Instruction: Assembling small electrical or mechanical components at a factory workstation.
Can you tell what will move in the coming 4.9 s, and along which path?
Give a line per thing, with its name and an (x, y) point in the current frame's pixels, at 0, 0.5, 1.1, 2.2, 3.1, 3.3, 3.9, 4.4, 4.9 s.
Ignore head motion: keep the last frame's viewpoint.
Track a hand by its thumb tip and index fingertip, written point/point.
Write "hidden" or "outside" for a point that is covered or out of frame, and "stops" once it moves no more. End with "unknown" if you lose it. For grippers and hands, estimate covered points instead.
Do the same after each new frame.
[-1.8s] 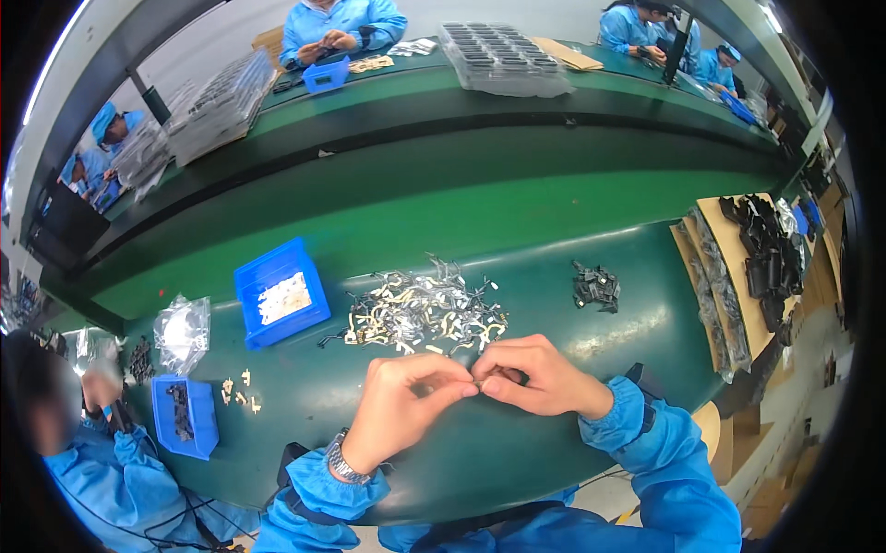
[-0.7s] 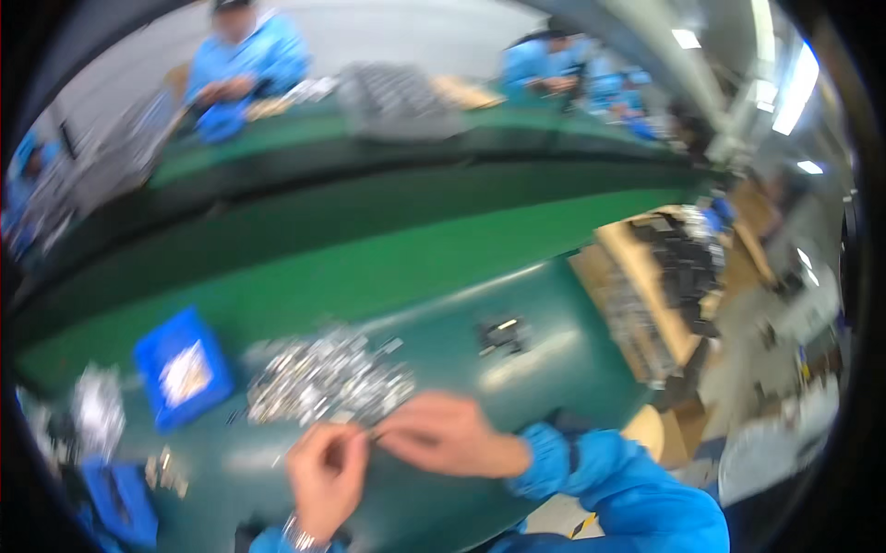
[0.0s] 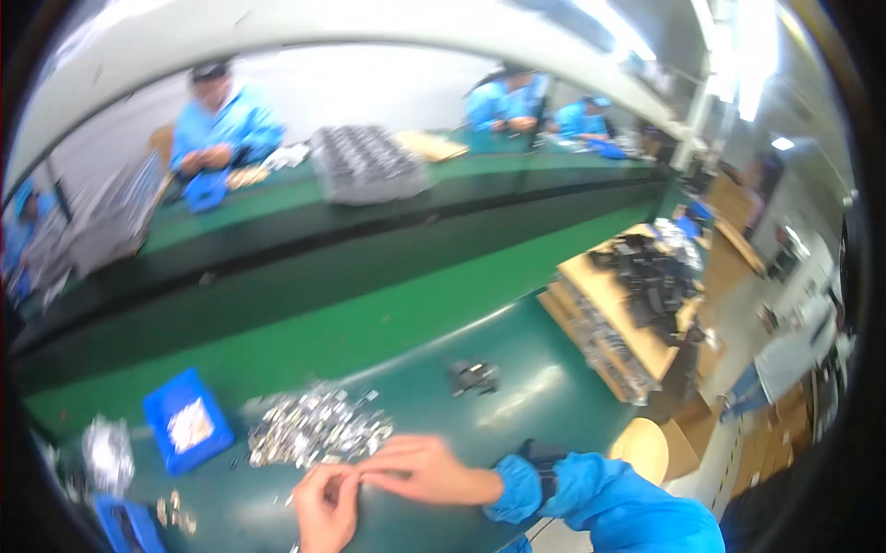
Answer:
small black and amber flex cable: (366, 466) (379, 458) (382, 459) hidden (375, 473) (373, 474) (373, 469) (397, 500) (400, 504)
left hand: (356, 475)/(353, 473) (369, 476)/(368, 473) (374, 478)/(371, 473) (318, 446)/(314, 441) (364, 488)/(363, 480) (364, 489)/(364, 482) (365, 485)/(361, 476) (392, 504)/(381, 494) (392, 505)/(382, 494)
right hand: (371, 476)/(364, 465) (383, 475)/(377, 466) (391, 472)/(390, 466) (225, 401)/(226, 398) (381, 470)/(381, 474) (379, 474)/(384, 472) (378, 471)/(382, 470) (393, 493)/(389, 494) (393, 500)/(392, 494)

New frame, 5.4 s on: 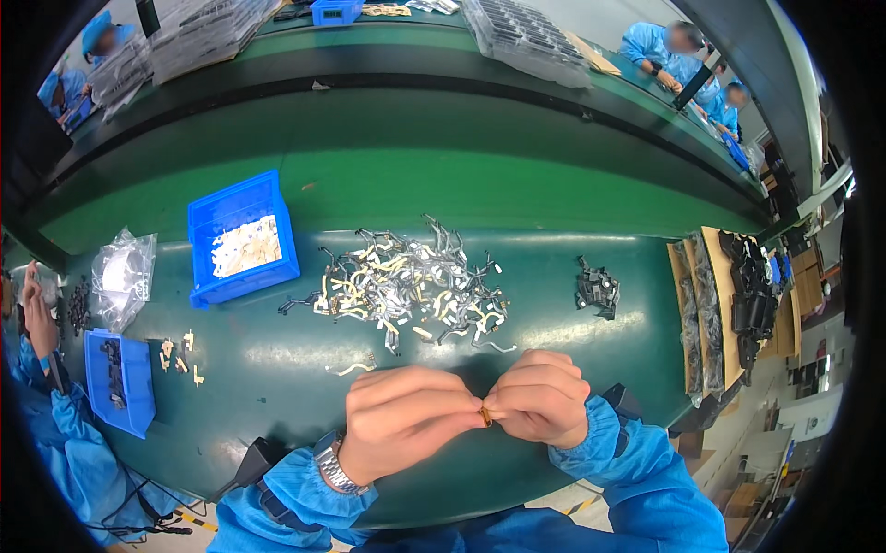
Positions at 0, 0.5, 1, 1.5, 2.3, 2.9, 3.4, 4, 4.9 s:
small black and amber flex cable: (486, 415) (495, 415) (489, 423) (452, 417) hidden hidden (451, 369) (452, 372) (453, 377)
left hand: (477, 413)/(474, 401) (481, 415)/(478, 403) (476, 415)/(472, 411) (452, 411)/(447, 407) (442, 386)/(440, 380) (447, 389)/(441, 387) (447, 381)/(447, 368) (446, 386)/(445, 378) (447, 375)/(445, 377)
right hand: (471, 402)/(490, 399) (481, 401)/(489, 395) (471, 413)/(488, 404) (455, 408)/(465, 398) (452, 385)/(460, 377) (448, 377)/(456, 369) (454, 364)/(458, 355) (452, 376)/(457, 368) (452, 367)/(461, 357)

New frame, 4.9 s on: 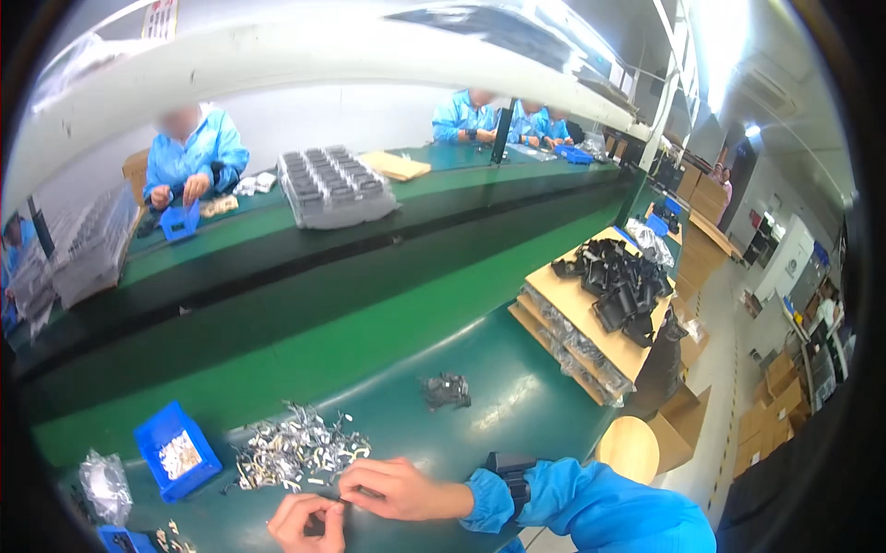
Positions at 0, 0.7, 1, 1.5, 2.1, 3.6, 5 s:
small black and amber flex cable: (345, 503) hidden hidden hidden hidden (369, 487) (337, 487)
left hand: (336, 503)/(333, 505) (166, 446)/(165, 444) (165, 440)/(162, 444) (99, 513)/(103, 510) outside (348, 506)/(332, 489) (333, 510)/(325, 505)
right hand: (345, 497)/(346, 488) (354, 460)/(359, 459) (356, 452)/(359, 452) (363, 457)/(370, 457) (362, 452)/(368, 453) (366, 486)/(368, 481) (348, 492)/(347, 496)

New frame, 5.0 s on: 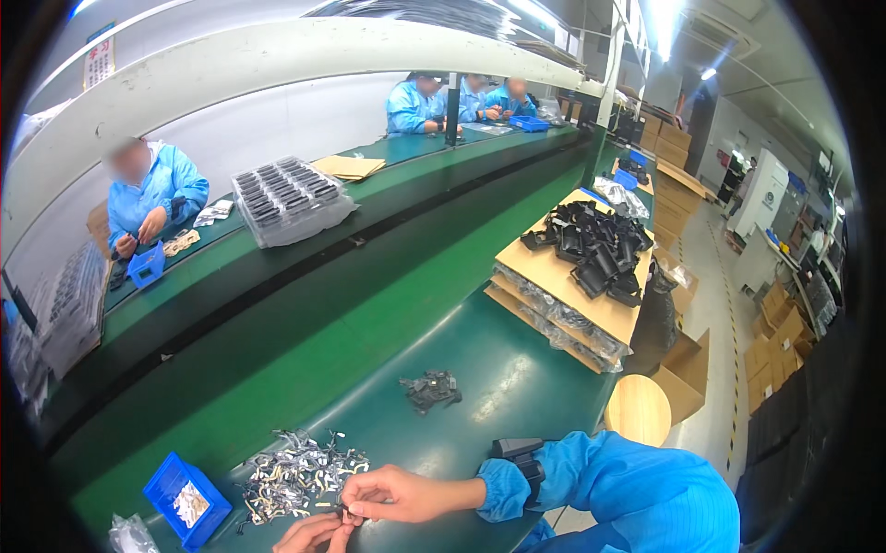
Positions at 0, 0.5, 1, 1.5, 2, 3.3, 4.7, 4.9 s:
small black and amber flex cable: (343, 506) (365, 500) (372, 516) (375, 520) (379, 519) hidden hidden hidden
small black plastic housing: (341, 517) (360, 519) (378, 524) (380, 529) (384, 528) hidden hidden hidden
left hand: (346, 529)/(336, 525) (360, 523)/(341, 515) (370, 530)/(351, 521) (377, 533)/(349, 519) (382, 535)/(353, 517) (369, 540)/(344, 526) outside/(403, 548) outside/(402, 552)
right hand: (355, 509)/(355, 513) (367, 502)/(371, 501) (372, 516)/(381, 511) (375, 520)/(386, 515) (378, 522)/(395, 516) (368, 532)/(380, 525) (349, 484)/(353, 481) (346, 487)/(353, 487)

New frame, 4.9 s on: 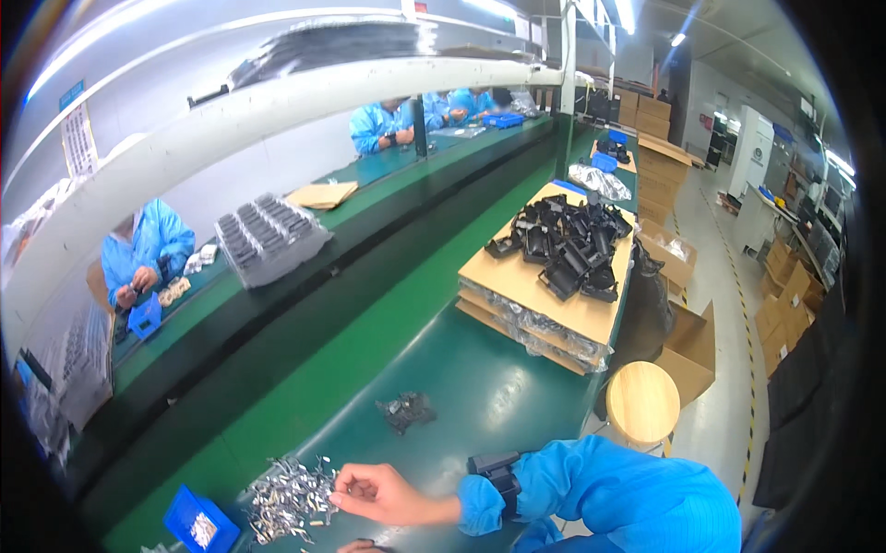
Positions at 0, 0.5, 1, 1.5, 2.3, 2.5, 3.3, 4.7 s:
small black and amber flex cable: hidden (342, 464) (348, 467) hidden hidden hidden hidden (367, 535)
small black plastic housing: hidden (405, 551) (405, 551) hidden hidden hidden hidden (385, 543)
left hand: outside outside outside (415, 539)/(396, 535) (422, 507)/(394, 517) (402, 515)/(367, 526) (309, 533)/(305, 539) (356, 546)/(348, 541)
right hand: (334, 498)/(343, 497) (343, 474)/(353, 472) (348, 476)/(360, 472) (356, 503)/(366, 498) (336, 500)/(348, 497) (342, 499)/(352, 497) (343, 475)/(346, 475) (369, 534)/(376, 528)

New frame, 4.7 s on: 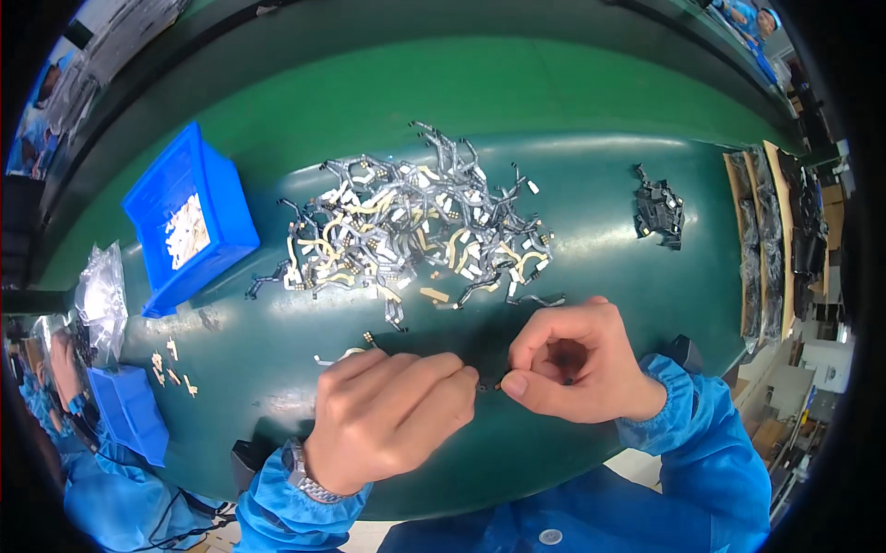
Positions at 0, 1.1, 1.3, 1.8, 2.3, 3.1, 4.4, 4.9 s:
small black and amber flex cable: (500, 383) (508, 375) (507, 376) (509, 376) (508, 375) (507, 382) (513, 383) (519, 396)
small black plastic housing: (485, 386) (497, 372) (499, 373) (501, 373) (501, 373) (499, 387) (506, 389) (512, 397)
left hand: (456, 384)/(459, 379) (461, 385)/(465, 375) (463, 384)/(467, 376) (465, 384)/(467, 379) (465, 385)/(467, 380) (464, 393)/(474, 383) (474, 394)/(479, 385) (479, 399)/(485, 395)
right hand: (505, 383)/(525, 380) (507, 381)/(540, 382) (507, 383)/(540, 383) (507, 385)/(540, 385) (505, 384)/(540, 385) (505, 385)/(542, 385) (515, 391)/(511, 384) (524, 387)/(505, 390)

